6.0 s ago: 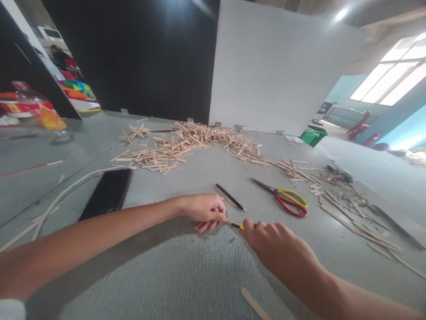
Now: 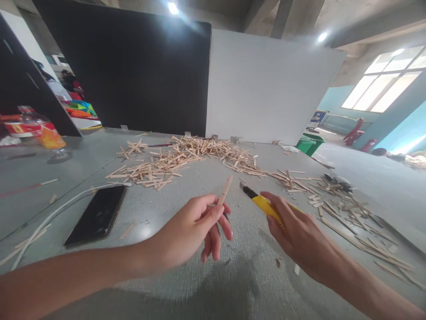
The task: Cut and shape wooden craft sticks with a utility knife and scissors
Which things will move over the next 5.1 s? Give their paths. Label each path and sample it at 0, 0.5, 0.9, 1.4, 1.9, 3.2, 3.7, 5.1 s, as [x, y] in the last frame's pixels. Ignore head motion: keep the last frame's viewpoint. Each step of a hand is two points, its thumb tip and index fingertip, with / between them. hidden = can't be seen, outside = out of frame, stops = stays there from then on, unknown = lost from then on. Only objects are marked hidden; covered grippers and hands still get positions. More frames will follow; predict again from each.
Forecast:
yellow utility knife: [268, 208] [254, 227] [254, 226] [279, 189] [252, 224] [266, 217] [269, 233] [248, 234]
wooden craft stick: [225, 192] [231, 193] [234, 196] [231, 201] [233, 198] [223, 199] [229, 208] [229, 218]
left hand: [228, 205]/[229, 217] [227, 204]/[227, 227] [226, 204]/[225, 229] [225, 207]/[223, 228] [225, 206]/[223, 227] [225, 211]/[225, 214] [238, 224]/[237, 218] [233, 231]/[236, 226]
right hand: [270, 220]/[259, 204] [270, 238]/[253, 216] [269, 238]/[255, 216] [283, 196]/[277, 182] [264, 238]/[249, 217] [270, 218]/[268, 225] [273, 242]/[256, 223] [254, 240]/[246, 226]

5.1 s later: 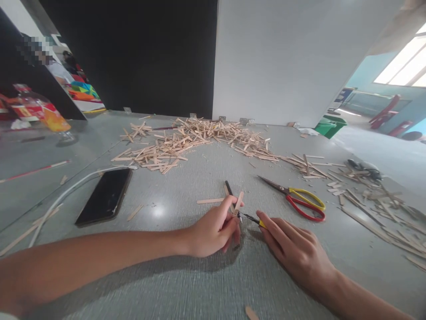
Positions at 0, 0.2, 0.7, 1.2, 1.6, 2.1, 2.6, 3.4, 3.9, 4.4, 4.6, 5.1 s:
yellow utility knife: [262, 224] [261, 224] [289, 218] [329, 233] [330, 235] [303, 229] [295, 230] [317, 200] [330, 211] [331, 203] stops
wooden craft stick: [238, 204] [239, 204] [252, 240] [255, 238] [242, 248] [238, 229] [237, 231] [244, 224] [249, 219] [247, 217] [246, 217] [241, 232]
black pen: [231, 193] [231, 193] [231, 187] [222, 163] stops
left hand: [242, 219]/[246, 213] [242, 219]/[246, 213] [249, 239]/[247, 220] [246, 246]/[256, 242] [250, 258]/[254, 240] [245, 246]/[249, 220] [240, 244]/[252, 219] [303, 283]/[268, 251] [276, 255]/[272, 259] [265, 250]/[264, 254] [259, 249]/[263, 255] [232, 185]/[243, 191]
right hand: [266, 229]/[257, 214] [267, 229]/[258, 214] [299, 205]/[286, 197] [286, 204]/[281, 203] [271, 217]/[264, 215] [248, 222]/[257, 231] [243, 222]/[250, 233] [280, 182]/[277, 190] [283, 188]/[281, 198] [286, 182]/[284, 190] stops

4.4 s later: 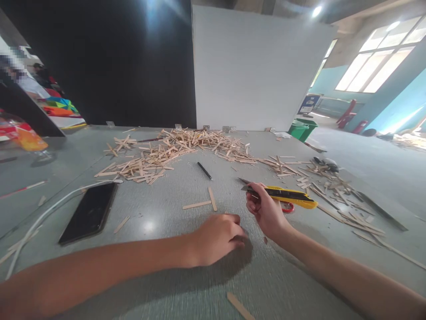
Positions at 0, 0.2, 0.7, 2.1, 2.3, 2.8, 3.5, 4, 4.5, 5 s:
yellow utility knife: [283, 195] [284, 194] [282, 194] [277, 198] [273, 200] [276, 226] [263, 223] [262, 224] [264, 229] [264, 228]
wooden craft stick: [226, 216] [226, 216] [220, 228] [220, 228] [218, 227] [221, 229] stops
left hand: [241, 241]/[241, 245] [237, 242]/[241, 246] [213, 189]/[222, 193] [214, 193]/[226, 185] [220, 221]/[228, 220] [221, 245]/[228, 229] [224, 245]/[228, 224] [225, 246]/[230, 223] [224, 247]/[236, 222] [223, 249]/[236, 223]
right hand: [250, 182]/[252, 189] [250, 182]/[252, 188] [250, 182]/[252, 189] [242, 186]/[245, 195] [237, 192]/[242, 203] [230, 217]/[235, 229] [224, 220]/[229, 228] stops

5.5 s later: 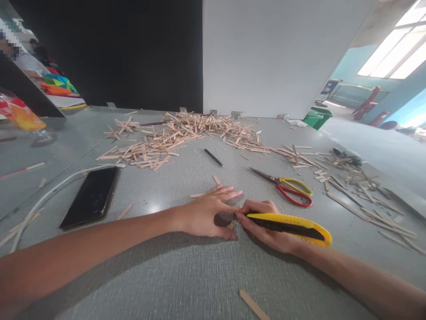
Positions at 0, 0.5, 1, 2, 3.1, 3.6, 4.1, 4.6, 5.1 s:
left hand: [238, 243]/[251, 213] [237, 245]/[249, 220] [237, 251]/[248, 220] [236, 251]/[246, 220] [237, 246]/[248, 218] [236, 244]/[246, 221] [238, 247]/[245, 222] [237, 248]/[249, 221] [238, 251]/[245, 225]

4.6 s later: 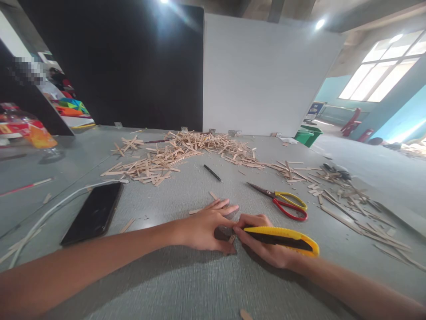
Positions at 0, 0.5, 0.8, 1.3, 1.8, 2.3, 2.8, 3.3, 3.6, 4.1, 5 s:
left hand: [237, 261]/[248, 234] [238, 264]/[244, 238] [236, 270]/[245, 237] [233, 270]/[243, 236] [232, 272]/[242, 239] [233, 268]/[242, 237] [231, 266]/[245, 234] [235, 261]/[243, 240] [232, 268]/[244, 235] [239, 268]/[246, 238] [238, 253]/[247, 230]
right hand: [235, 228]/[241, 240] [236, 226]/[247, 241] [235, 227]/[244, 241] [236, 226]/[239, 237] [236, 228]/[237, 237] [235, 227]/[239, 235] [236, 227]/[236, 231] [233, 229]/[241, 236] [236, 225]/[241, 237] [237, 228]/[245, 242] [238, 225]/[247, 237]

